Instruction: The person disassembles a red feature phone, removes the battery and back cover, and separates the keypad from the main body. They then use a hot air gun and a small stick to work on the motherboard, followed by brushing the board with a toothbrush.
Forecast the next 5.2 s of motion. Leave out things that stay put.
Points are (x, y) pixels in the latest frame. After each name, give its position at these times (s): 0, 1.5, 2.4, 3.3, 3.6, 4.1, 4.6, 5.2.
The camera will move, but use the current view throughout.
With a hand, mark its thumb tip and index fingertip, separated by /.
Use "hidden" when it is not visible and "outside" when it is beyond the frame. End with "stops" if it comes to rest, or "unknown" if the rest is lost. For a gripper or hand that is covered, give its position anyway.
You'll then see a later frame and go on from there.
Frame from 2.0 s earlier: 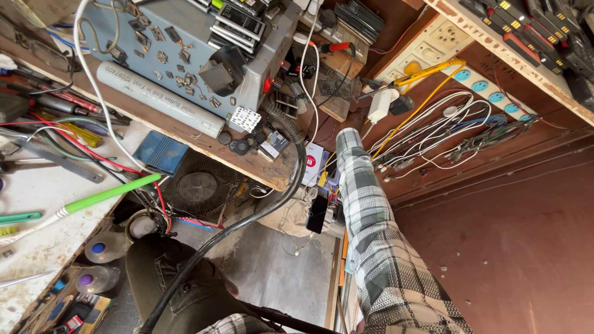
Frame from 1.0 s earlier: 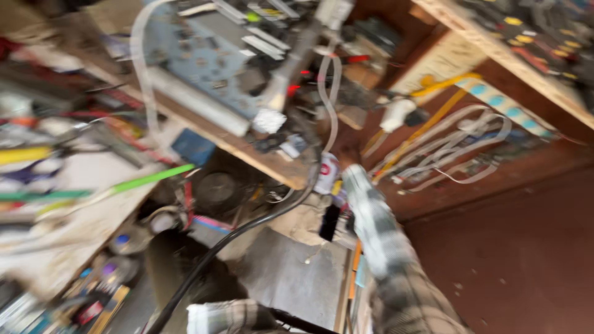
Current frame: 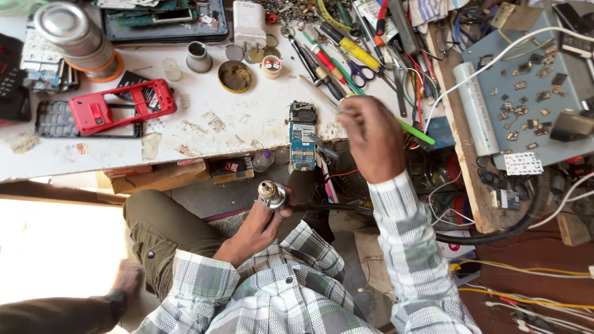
hot air gun with black handle and metal nozzle: (272, 196) (298, 186) stops
metal tweezers: (324, 96) (366, 191) (379, 199) (380, 205) (380, 206) (378, 207) (372, 205) (368, 202)
left hand: (291, 209)/(290, 199) (308, 195)/(303, 168) (307, 193)/(303, 161) stops
right hand: (346, 116)/(353, 104) (363, 200)/(362, 187) (371, 205)/(369, 195) (370, 212)/(374, 195) (369, 214)/(372, 197) (363, 214)/(371, 197) (358, 213)/(367, 197) (353, 206)/(360, 195)

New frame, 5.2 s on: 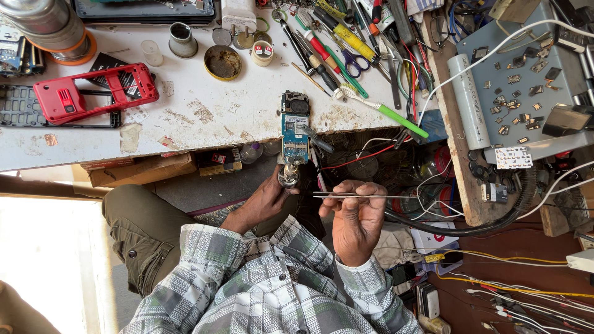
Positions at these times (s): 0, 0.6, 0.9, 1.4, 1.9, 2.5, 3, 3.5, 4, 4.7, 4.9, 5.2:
metal tweezers: (365, 196) (359, 195) (358, 194) (357, 193) (351, 196) (344, 200) (339, 199) (337, 200) (336, 203) (332, 202) stops
right hand: (351, 200)/(358, 189) (349, 198)/(357, 191) (348, 198)/(356, 190) (347, 195)/(356, 189) (336, 192)/(349, 189) (328, 192)/(342, 192) (324, 191)/(337, 191) (322, 193)/(336, 193) (320, 193)/(334, 194) (316, 193)/(329, 195) stops

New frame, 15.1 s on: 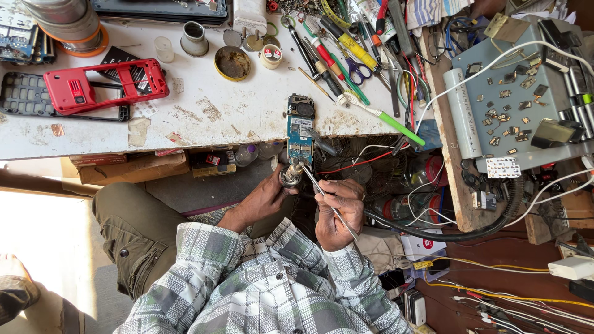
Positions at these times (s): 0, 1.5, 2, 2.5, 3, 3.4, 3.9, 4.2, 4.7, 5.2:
hot air gun with black handle and metal nozzle: (291, 176) (291, 176) (291, 176) (294, 176) (291, 175) (292, 175) (290, 175) (290, 175) (290, 184) (275, 209)
metal tweezers: (330, 203) (335, 208) (335, 207) (336, 206) (332, 204) (332, 204) (331, 203) (331, 203) (358, 196) (366, 174)
left hand: (306, 188)/(299, 151) (304, 189)/(299, 154) (305, 188)/(297, 150) (308, 188)/(301, 158) (304, 187)/(297, 154) (305, 187)/(298, 155) (303, 188)/(295, 154) (303, 188)/(298, 157) (297, 195)/(297, 166) (281, 224)/(284, 209)
right hand: (317, 194)/(329, 198) (322, 198)/(333, 200) (320, 198)/(333, 201) (321, 196)/(333, 199) (318, 195)/(330, 196) (317, 195)/(329, 196) (317, 193)/(328, 196) (316, 193)/(327, 195) (346, 187)/(358, 187) (358, 171)/(366, 166)

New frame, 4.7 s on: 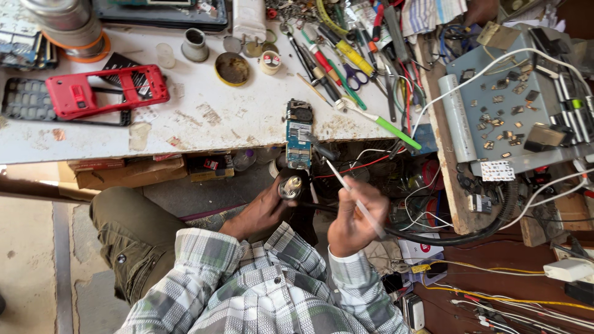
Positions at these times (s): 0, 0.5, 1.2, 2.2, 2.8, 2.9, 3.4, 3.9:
hot air gun with black handle and metal nozzle: (291, 188) (276, 213) (275, 232) (318, 192) outside outside (580, 134) (572, 149)
metal tweezers: (356, 199) (365, 177) (397, 159) (318, 102) stops
left hand: (297, 199)/(297, 171) (282, 227)/(284, 212) (284, 243)/(284, 231) (324, 220)/(315, 195) (418, 301)/(438, 260) (387, 302)/(403, 270) (278, 243)/(308, 218) (260, 142)/(284, 126)
right hand: (345, 190)/(357, 191) (357, 175)/(364, 170) (377, 162)/(383, 150) (323, 242)/(351, 223) (569, 207)/(582, 190) (574, 189)/(588, 173) (550, 200)/(569, 203) (350, 157)/(322, 154)

